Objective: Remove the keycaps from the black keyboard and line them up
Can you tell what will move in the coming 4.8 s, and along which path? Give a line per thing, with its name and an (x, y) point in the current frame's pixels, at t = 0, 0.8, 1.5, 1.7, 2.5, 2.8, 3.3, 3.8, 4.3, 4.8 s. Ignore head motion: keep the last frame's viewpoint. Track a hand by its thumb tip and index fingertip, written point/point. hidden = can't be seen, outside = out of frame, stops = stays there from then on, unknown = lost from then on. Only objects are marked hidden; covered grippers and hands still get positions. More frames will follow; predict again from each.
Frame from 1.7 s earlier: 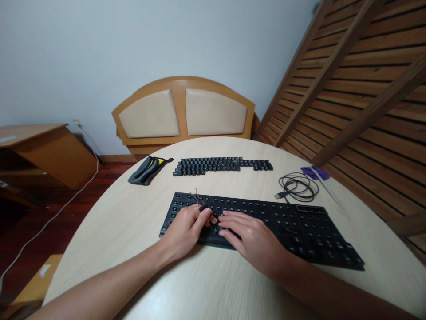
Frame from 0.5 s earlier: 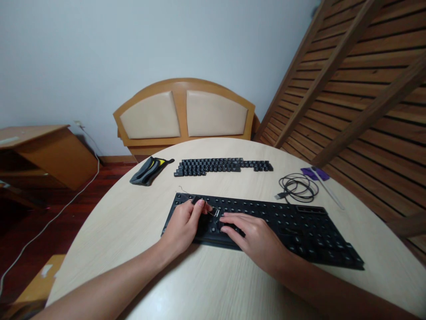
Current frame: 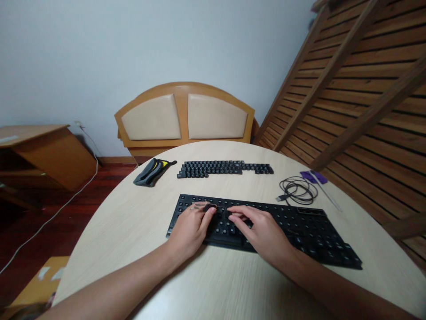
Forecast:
black keyboard: (258, 229) (258, 229) (258, 229) (258, 229) (258, 229) (257, 227) (256, 227) (249, 227) stops
black keycap: (229, 214) (210, 175) (210, 175) (210, 175) (214, 175) stops
left hand: (214, 207)/(219, 212) (214, 208)/(218, 211) (214, 208)/(218, 215) (214, 208)/(218, 213) (214, 208)/(217, 215) (214, 210)/(218, 214) (213, 210)/(216, 218) (211, 208)/(209, 222) stops
right hand: (232, 216)/(228, 211) (213, 175)/(213, 173) (212, 177)/(211, 173) (212, 177)/(211, 171) (236, 237)/(235, 201) (235, 248)/(233, 203) (235, 245)/(235, 206) (231, 249)/(230, 207) stops

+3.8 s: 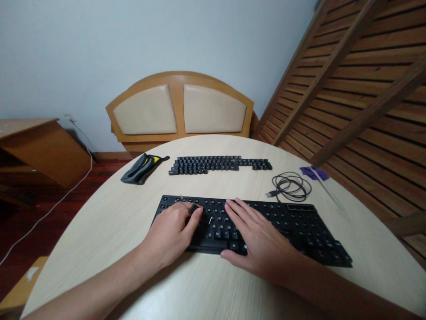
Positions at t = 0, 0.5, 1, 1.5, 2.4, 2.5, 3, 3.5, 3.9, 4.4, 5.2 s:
wire keycap puller: (194, 208) (194, 208) (197, 211) (192, 209) (197, 218) (200, 221) (199, 214) (200, 215) (198, 212) (194, 207) (199, 207)
black keycap: hidden hidden (212, 233) (212, 233) (212, 233) (212, 233) (212, 233) (214, 233) (214, 232) (217, 228) (221, 181)
left hand: (202, 208)/(201, 223) (200, 208)/(199, 223) (203, 214)/(197, 224) (197, 203)/(188, 224) (205, 215)/(196, 243) (209, 219)/(198, 247) (204, 211)/(197, 240) (202, 208)/(194, 229) (198, 202)/(192, 224) (194, 194)/(189, 216) (201, 200)/(196, 223)
right hand: (224, 253)/(224, 207) (223, 253)/(224, 208) (223, 252)/(224, 208) (224, 253)/(224, 208) (224, 252)/(224, 208) (223, 251)/(224, 208) (223, 250)/(218, 219) (220, 237)/(216, 232) (220, 235)/(214, 233) (220, 232)/(214, 230) (221, 183)/(222, 183)

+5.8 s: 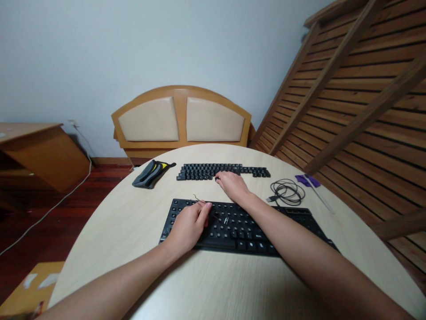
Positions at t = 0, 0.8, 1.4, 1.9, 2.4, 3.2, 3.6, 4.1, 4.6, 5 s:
wire keycap puller: (208, 209) (209, 210) (209, 209) (208, 211) (209, 214) (208, 217) (207, 218) (209, 220) (212, 222) (214, 225)
left hand: (211, 202)/(207, 224) (212, 203)/(207, 224) (211, 203)/(206, 224) (212, 205)/(207, 227) (213, 208)/(208, 232) (213, 209)/(209, 233) (213, 209)/(209, 232) (213, 212)/(209, 235) (218, 217)/(211, 242) (223, 219)/(216, 245)
right hand: (218, 180)/(217, 178) (216, 178)/(214, 176) (231, 209)/(230, 197) (242, 262)/(235, 209) (238, 261)/(232, 213) stops

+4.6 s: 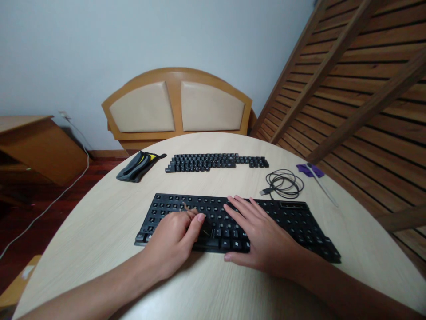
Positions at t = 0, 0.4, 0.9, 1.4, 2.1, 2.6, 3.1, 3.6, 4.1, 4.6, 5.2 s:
wire keycap puller: (196, 220) (200, 222) (197, 214) (197, 214) (197, 219) (198, 218) (197, 218) (195, 215) (193, 208) stops
black keycap: (212, 232) (212, 232) (212, 232) (212, 232) (212, 232) (214, 233) (214, 232) (216, 230) (226, 207) (215, 167) (212, 170)
left hand: (204, 214)/(196, 241) (209, 217)/(201, 244) (200, 209)/(199, 237) (201, 208)/(199, 235) (207, 215)/(197, 240) (203, 210)/(194, 238) (202, 212)/(192, 238) (201, 206)/(192, 232) (197, 199)/(199, 224) stops
right hand: (227, 259)/(224, 207) (227, 258)/(224, 208) (228, 257)/(224, 208) (226, 255)/(224, 208) (222, 235)/(215, 229) (222, 236)/(215, 228) (222, 234)/(213, 230) (223, 231)/(216, 227) (229, 208)/(224, 205) (215, 170)/(214, 169) (215, 171)/(212, 169)

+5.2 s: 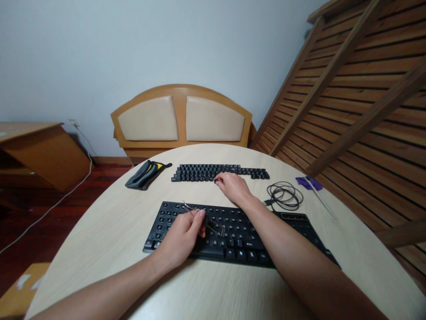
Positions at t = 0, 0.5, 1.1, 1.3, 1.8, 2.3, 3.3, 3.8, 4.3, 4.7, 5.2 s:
wire keycap puller: (201, 219) (201, 219) (201, 218) (201, 219) (201, 218) (202, 221) (203, 227) (203, 227) (202, 226) (207, 229) (206, 228)
left hand: (206, 209)/(205, 236) (206, 209)/(205, 235) (206, 209)/(206, 236) (206, 209)/(206, 236) (206, 209)/(206, 236) (208, 212)/(206, 237) (209, 222)/(206, 248) (210, 224)/(205, 249) (207, 220)/(207, 247) (212, 226)/(210, 250) (211, 228)/(204, 246)
right hand: (218, 181)/(216, 179) (218, 180)/(215, 177) (217, 180)/(214, 177) (216, 180)/(213, 177) (216, 181)/(213, 177) (217, 180)/(215, 176) (225, 268)/(219, 236) (223, 268)/(219, 239) (226, 250)/(220, 241) (225, 247)/(220, 242) (224, 247)/(218, 242)

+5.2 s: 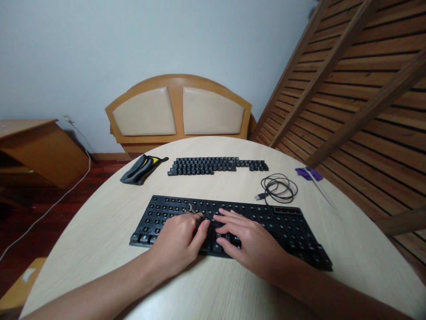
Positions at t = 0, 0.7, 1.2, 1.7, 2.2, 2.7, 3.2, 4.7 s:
wire keycap puller: (202, 221) (198, 223) (197, 221) (198, 221) (197, 218) (196, 212) stops
black keycap: (213, 236) (213, 236) (213, 236) (214, 235) (215, 231) (225, 212) (219, 168) (217, 172)
left hand: (207, 221)/(201, 239) (205, 220)/(194, 241) (205, 214)/(192, 239) (205, 214)/(193, 237) (204, 210)/(194, 233) (204, 206)/(198, 233) (205, 209)/(199, 232) (206, 209)/(199, 234)
right hand: (221, 240)/(214, 235) (220, 241)/(216, 236) (220, 240)/(215, 236) (221, 238)/(215, 234) (221, 233)/(218, 230) (226, 214)/(224, 212) (218, 170)/(216, 169) (217, 172)/(215, 170)

